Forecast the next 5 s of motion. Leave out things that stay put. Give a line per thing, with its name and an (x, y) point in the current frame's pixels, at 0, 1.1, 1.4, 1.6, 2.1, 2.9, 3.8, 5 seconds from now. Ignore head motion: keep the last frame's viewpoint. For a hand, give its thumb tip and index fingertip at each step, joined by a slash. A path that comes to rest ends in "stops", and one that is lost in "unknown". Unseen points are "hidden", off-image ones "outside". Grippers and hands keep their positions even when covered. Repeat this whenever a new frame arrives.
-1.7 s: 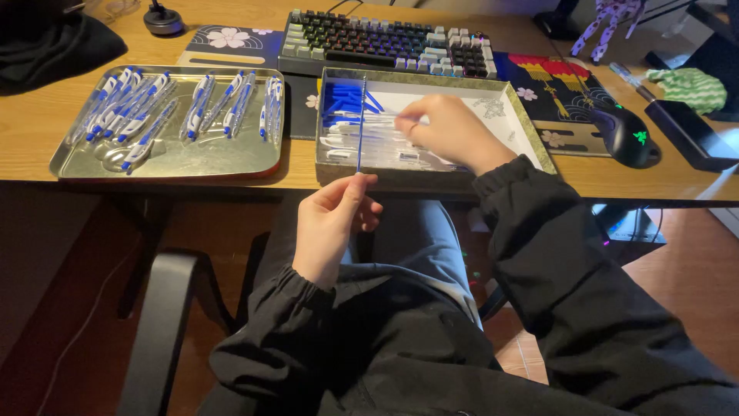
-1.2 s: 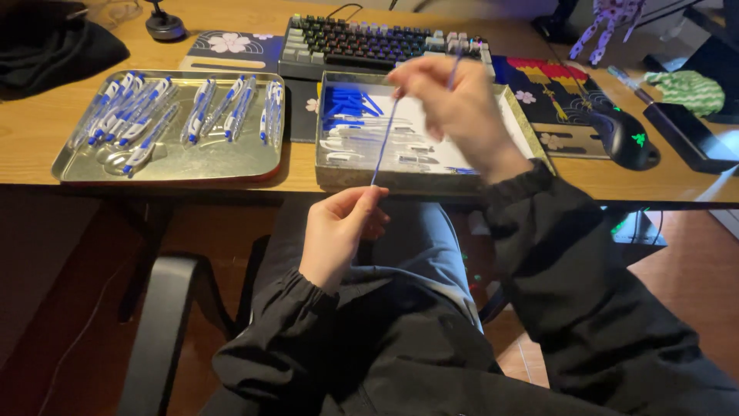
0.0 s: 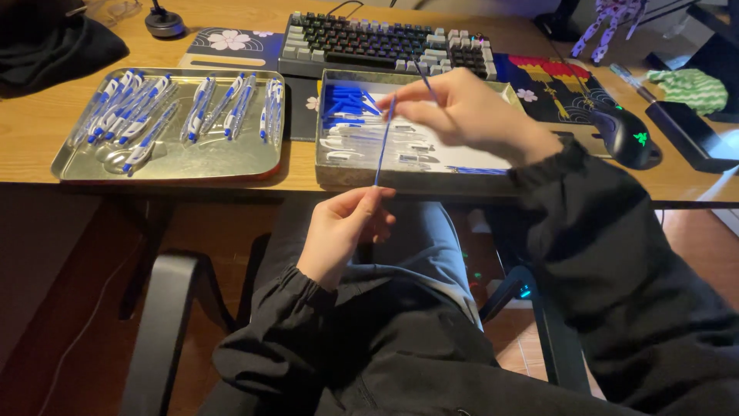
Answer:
thin blue ink refill: (385, 141) (494, 172) hidden hidden hidden hidden hidden hidden
thin blue ink refill: (428, 86) (493, 141) (503, 125) (521, 130) (572, 154) (500, 173) (439, 207) (460, 191)
clear pen with white clip: (196, 107) (196, 107) (196, 107) (196, 107) (199, 104) (200, 112) (396, 202) (424, 212)
left hand: (377, 192)/(393, 195) (375, 193)/(382, 185) (366, 185)/(379, 179) (306, 129)/(317, 119) (232, 130)/(223, 141) (223, 94)/(219, 105) (376, 175)/(379, 164) (422, 219)/(417, 207)
right hand: (397, 110)/(375, 114) (480, 153)/(484, 169) (485, 129)/(488, 147) (506, 97)/(481, 127) (570, 138)/(524, 159) (495, 161)/(453, 182) (415, 197)/(400, 186) (425, 189)/(422, 183)

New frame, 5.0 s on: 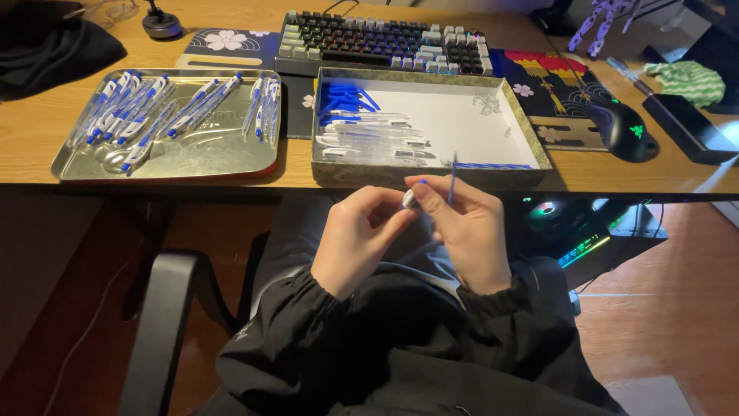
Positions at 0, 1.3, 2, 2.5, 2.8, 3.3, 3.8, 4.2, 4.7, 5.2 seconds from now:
thin blue ink refill: (451, 187) (373, 67) (454, 89) (442, 180) (463, 133) (513, 21) (430, 101) (393, 136) (407, 111) (425, 77)
clear pen with white clip: (416, 208) (388, 201) (374, 202) (375, 182) (393, 169) (439, 67) (465, 100) (369, 138) hidden hidden
thin blue ink refill: hidden hidden hidden hidden hidden (393, 162) (387, 145) (392, 150) (361, 131) (369, 138)
left hand: (415, 215)/(410, 204) (393, 210)/(394, 213) (358, 179)/(359, 169) (342, 164)/(344, 163) (346, 167)/(357, 165) (374, 197)/(390, 195) (369, 198)/(383, 196) (370, 197)/(382, 195) (351, 185)/(363, 181) (356, 187)/(370, 184)
right hand: (417, 186)/(414, 180) (363, 83)/(368, 100) (421, 105)/(408, 119) (412, 213)/(398, 174) (440, 178)/(428, 156) (455, 46)/(452, 74) (441, 72)/(430, 77) (379, 150)/(372, 137) (382, 100)/(372, 103) (372, 97)/(371, 101)

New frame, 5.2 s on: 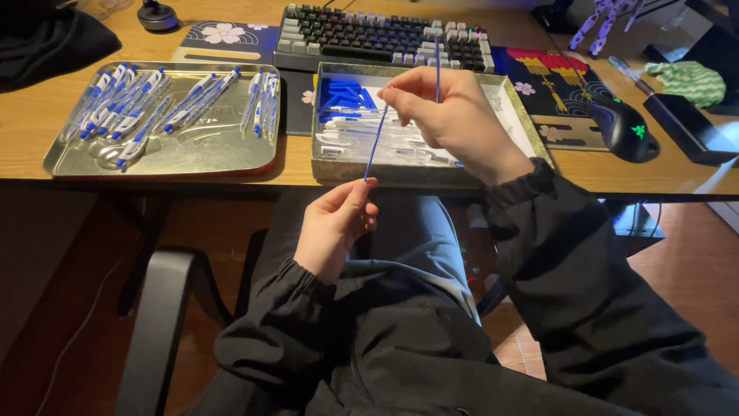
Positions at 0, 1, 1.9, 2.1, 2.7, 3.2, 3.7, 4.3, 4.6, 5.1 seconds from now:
thin blue ink refill: (438, 75) hidden (501, 126) (501, 134) (504, 137) (510, 128) (531, 98) (527, 149) (527, 168) (461, 172)
thin blue ink refill: (376, 136) (391, 144) (491, 132) (489, 144) (486, 168) (495, 168) hidden hidden hidden hidden
clear pen with white clip: (188, 103) (188, 103) (188, 103) (188, 103) (188, 103) (188, 103) (199, 97) (212, 99) (402, 174) (420, 200)
left hand: (363, 186)/(377, 183) (373, 191)/(380, 189) (360, 185)/(375, 190) (362, 185)/(375, 191) (362, 186)/(375, 192) (337, 171)/(351, 174) (215, 120)/(203, 107) (197, 115)/(201, 98) (383, 181)/(393, 168) (419, 208)/(425, 202)
right hand: (382, 95)/(381, 99) (486, 82)/(478, 78) (495, 142)/(495, 148) (491, 154)/(494, 160) (497, 166)/(497, 169) (491, 154)/(490, 153) (518, 106)/(503, 117) (509, 154)/(475, 165) (511, 159)/(482, 139) (433, 183)/(433, 227)

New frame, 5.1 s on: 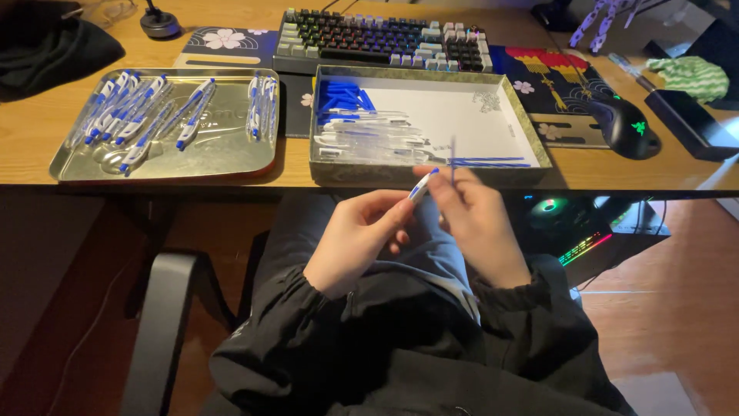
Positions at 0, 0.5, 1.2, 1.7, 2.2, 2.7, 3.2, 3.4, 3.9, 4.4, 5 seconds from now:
thin blue ink refill: (453, 168) (444, 199) (469, 196) (463, 177) (470, 190) (531, 172) (416, 90) (386, 68) (395, 69) (428, 195) (442, 137)
clear pen with white clip: (413, 196) (372, 192) (402, 203) (406, 211) (409, 216) (419, 241) (415, 231) (413, 242) (408, 233) (372, 179) (400, 149)
left hand: (413, 204)/(420, 199) (378, 181)/(377, 170) (414, 196)/(410, 180) (416, 214)/(409, 199) (420, 228)/(407, 219) (424, 247)/(426, 241) (422, 236)/(420, 240) (423, 241)/(420, 244) (416, 237)/(421, 223) (355, 167)/(349, 142) (403, 206)/(408, 205)
right hand: (425, 178)/(427, 222) (419, 188)/(401, 181) (434, 186)/(408, 186) (453, 166)/(426, 178) (412, 194)/(412, 189) (477, 159)/(466, 157) (401, 78)/(399, 87) (388, 85)/(383, 91) (398, 84)/(383, 89) (410, 208)/(392, 189) (400, 150)/(396, 156)

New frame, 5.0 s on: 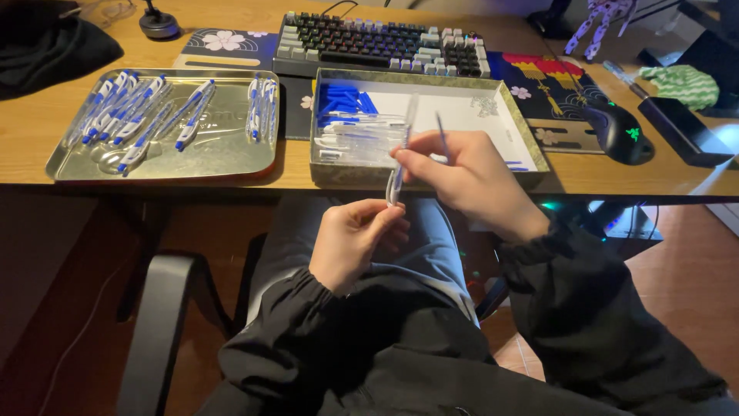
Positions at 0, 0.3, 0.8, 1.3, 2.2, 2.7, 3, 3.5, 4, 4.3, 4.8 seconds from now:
thin blue ink refill: (443, 141) (473, 71) (416, 104) (383, 124) (492, 79) (429, 141) (500, 92) (553, 121) (531, 138) (525, 140) (499, 167)
clear pen with white clip: (402, 153) (423, 83) (420, 102) (368, 133) hidden hidden hidden hidden hidden hidden hidden
thin blue ink refill: hidden (397, 176) (387, 165) (384, 163) (402, 167) (390, 158) (458, 122) (485, 155) stops
clear pen with white clip: (195, 117) (195, 117) (195, 117) (195, 117) (195, 117) (195, 117) (195, 117) (195, 117) (199, 116) (193, 92) (275, 151)
left hand: (403, 209)/(407, 209) (399, 211)/(403, 214) (394, 207)/(401, 215) (396, 208)/(400, 208) (404, 213)/(407, 216) (399, 202)/(406, 208) (405, 212)/(411, 202) (313, 149)/(331, 149) (185, 130)/(182, 132) (188, 96)/(181, 97) (262, 110)/(278, 124)
right hand: (402, 154)/(398, 160) (416, 89)/(415, 93) (418, 83)/(406, 87) (372, 144)/(371, 133) (445, 91)/(445, 85) (395, 160)/(383, 152) (453, 116)/(443, 101) (521, 129)/(519, 151) (503, 144)/(486, 155) (498, 146)/(480, 156) (492, 149)/(457, 163)

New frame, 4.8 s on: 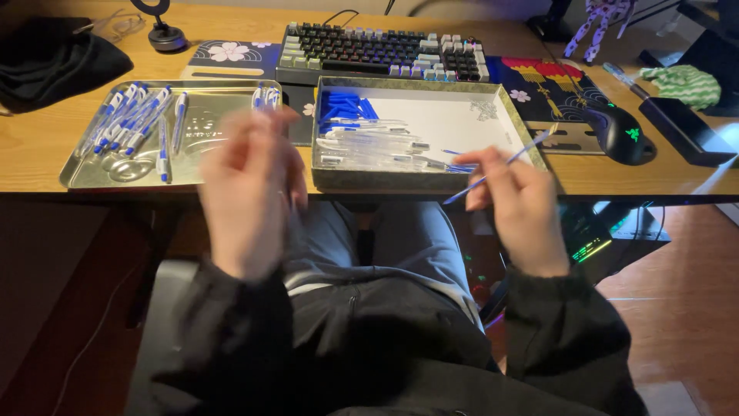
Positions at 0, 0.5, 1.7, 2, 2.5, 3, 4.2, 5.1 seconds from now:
thin blue ink refill: (497, 169) (464, 187) (444, 203) (453, 186) (522, 154) (374, 73) (439, 94) (508, 42)
clear pen with white clip: (277, 156) (384, 204) (384, 206) (394, 208) (417, 221) (404, 211) (388, 125) (460, 56)
blue pen plunger: hidden hidden hidden hidden (451, 169) (357, 95) hidden hidden
thin blue ink refill: hidden hidden hidden hidden hidden hidden (387, 155) (354, 129)
left hand: (264, 118)/(281, 131) (374, 177)/(381, 166) (387, 186)/(386, 173) (405, 206)/(400, 188) (419, 224)/(424, 216) (408, 215)/(410, 216) (392, 197)/(408, 192) (358, 185)/(378, 178)
right hand: (489, 152)/(455, 166) (449, 176)/(422, 177) (414, 189)/(394, 192) (436, 179)/(409, 190) (468, 153)/(451, 153) (360, 95)/(363, 79) (387, 127)/(386, 121) (458, 67)/(474, 18)

